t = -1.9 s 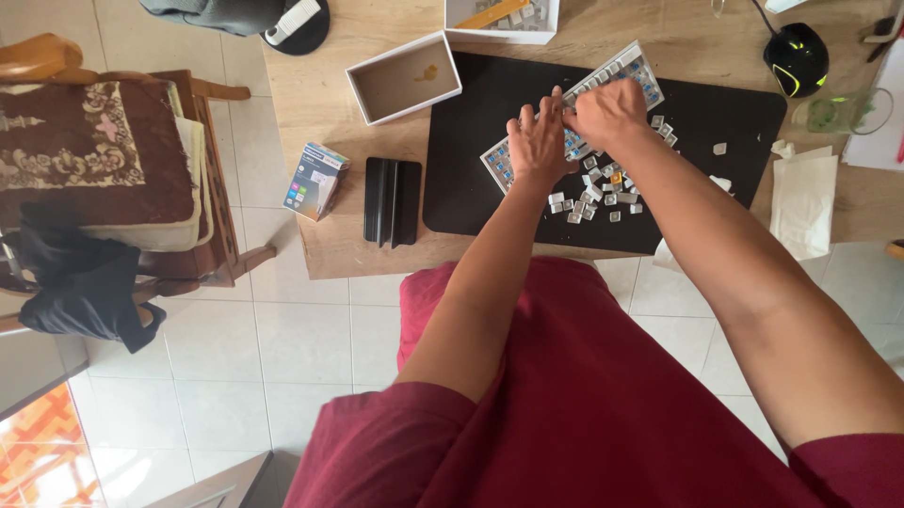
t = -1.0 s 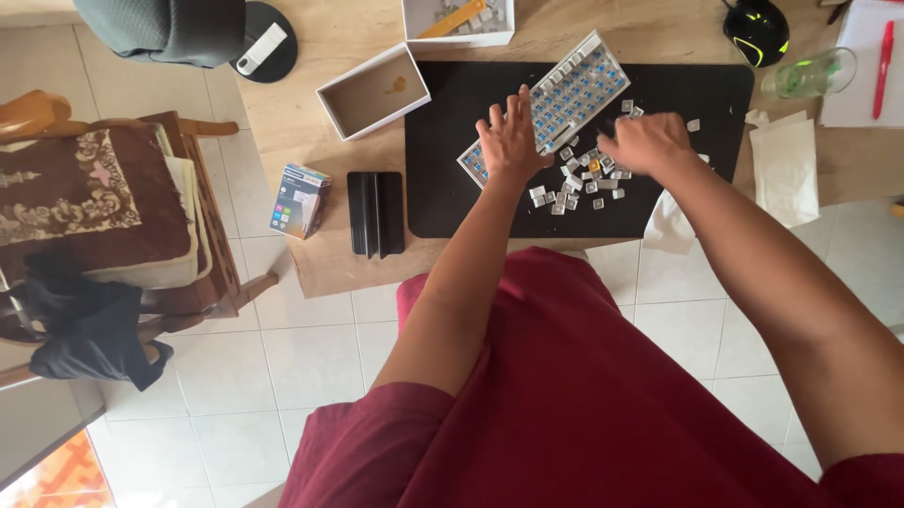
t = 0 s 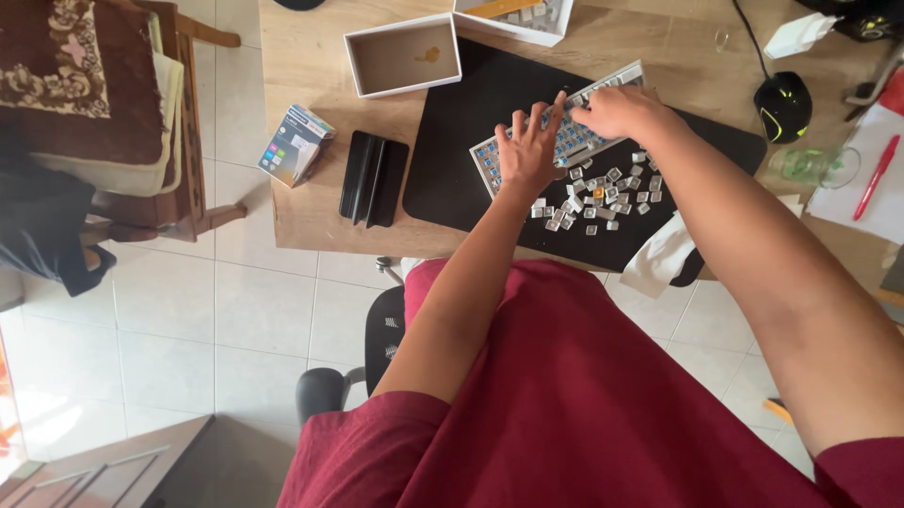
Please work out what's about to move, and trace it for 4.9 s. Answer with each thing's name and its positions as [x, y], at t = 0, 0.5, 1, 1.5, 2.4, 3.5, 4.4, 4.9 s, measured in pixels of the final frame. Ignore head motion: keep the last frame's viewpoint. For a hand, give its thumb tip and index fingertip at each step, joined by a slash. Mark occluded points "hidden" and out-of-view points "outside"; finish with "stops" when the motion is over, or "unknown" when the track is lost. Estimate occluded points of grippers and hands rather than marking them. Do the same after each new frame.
right hand: [575, 111]/[600, 118] [574, 108]/[603, 107] [571, 110]/[602, 120] [568, 112]/[600, 125] [595, 123]/[622, 133] [583, 105]/[609, 116] [580, 102]/[603, 107] [576, 105]/[603, 118]

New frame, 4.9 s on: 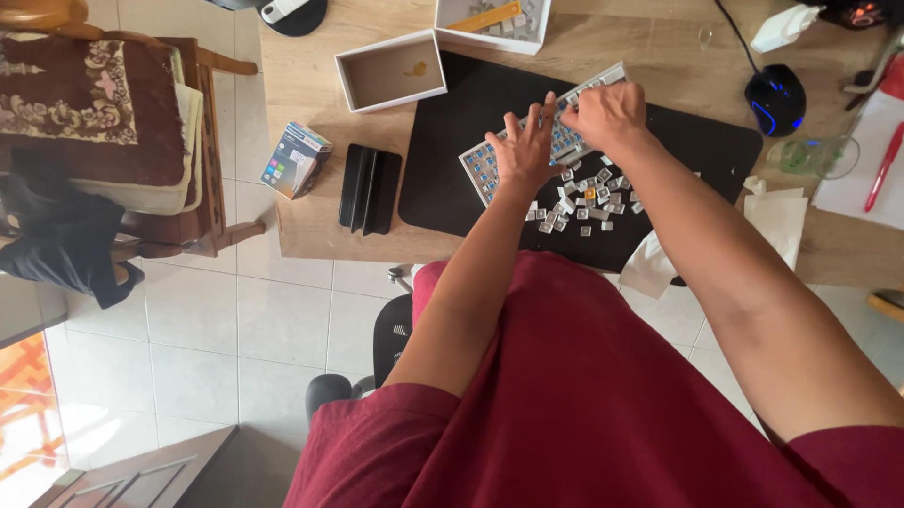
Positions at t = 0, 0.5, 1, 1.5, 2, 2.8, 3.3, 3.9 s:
left hand: [565, 178]/[551, 95] [565, 181]/[552, 95] [580, 169]/[564, 88] stops
right hand: [566, 111]/[594, 121] [607, 137]/[631, 151] [598, 125]/[623, 128] [577, 106]/[603, 108] [584, 105]/[612, 99] [571, 100]/[594, 107] [570, 96]/[601, 91] [571, 110]/[599, 103]

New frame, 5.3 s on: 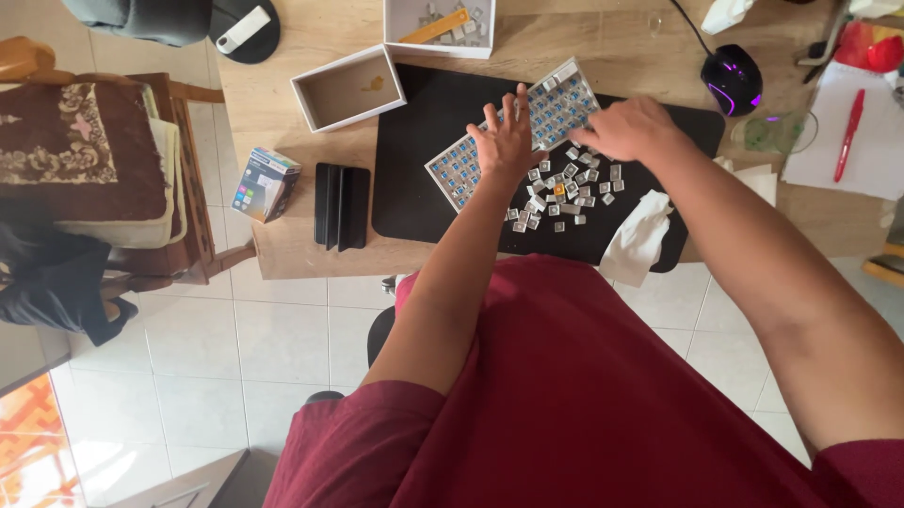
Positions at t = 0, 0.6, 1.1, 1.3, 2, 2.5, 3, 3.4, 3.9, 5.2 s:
right hand: [573, 138]/[608, 137] [544, 88]/[575, 90] [543, 86]/[574, 93] [542, 89]/[576, 102] [545, 89]/[572, 100] [546, 86]/[575, 97] [593, 143]/[618, 146] [575, 89]/[605, 81] [578, 82]/[590, 48] [584, 62]/[590, 28]

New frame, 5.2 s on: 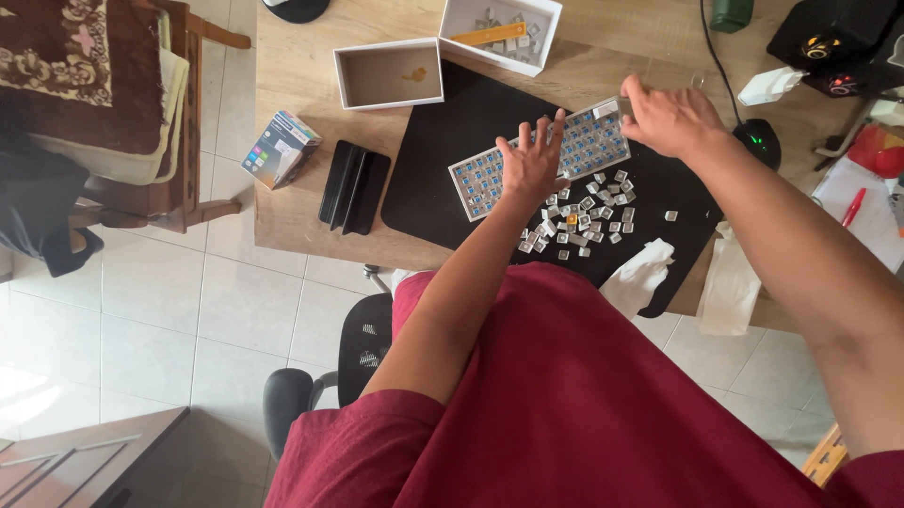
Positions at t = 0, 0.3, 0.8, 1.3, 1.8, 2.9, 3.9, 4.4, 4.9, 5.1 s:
wide white keycap: [605, 109] [605, 109] [605, 109] [605, 109] [603, 108] [591, 109] [603, 150] [609, 169] [629, 217] [629, 213]
small black keycap puller: [624, 107] [623, 108] [629, 109] [625, 112] [611, 113] hidden hidden hidden [630, 222] [630, 222]
left hand: [569, 188]/[560, 110] [568, 188]/[561, 108] [568, 186]/[561, 107] [568, 188]/[561, 109] [568, 186]/[560, 108] [574, 187]/[564, 102] [572, 177]/[568, 92] [574, 180]/[572, 92] [527, 174]/[504, 118] [481, 188]/[478, 155]
right hand: [623, 119]/[634, 89] [628, 115]/[627, 96] [616, 121]/[607, 97] [616, 123]/[610, 101] [609, 125]/[603, 105] [599, 117]/[616, 93] [599, 109]/[613, 107] [627, 188]/[647, 184] [627, 209]/[629, 234] [627, 214]/[636, 240]

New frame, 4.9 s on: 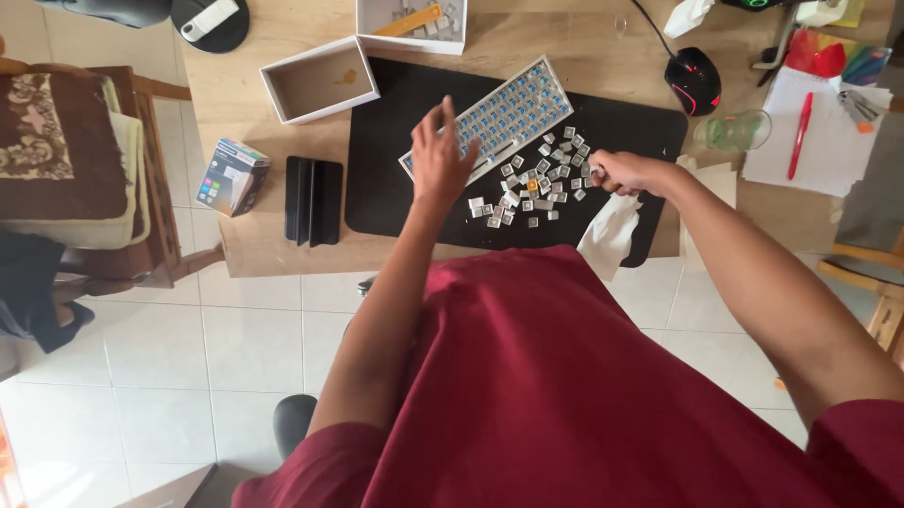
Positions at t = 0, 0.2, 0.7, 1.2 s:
small black keycap puller: [599, 175] [597, 174] [612, 177] [612, 190]
left hand: [483, 146]/[446, 96] [442, 170]/[431, 138] [460, 222]/[401, 161] [458, 227]/[406, 165]
right hand: [592, 163]/[600, 187] [592, 166]/[606, 189] [609, 167]/[626, 176] [612, 232]/[657, 226]

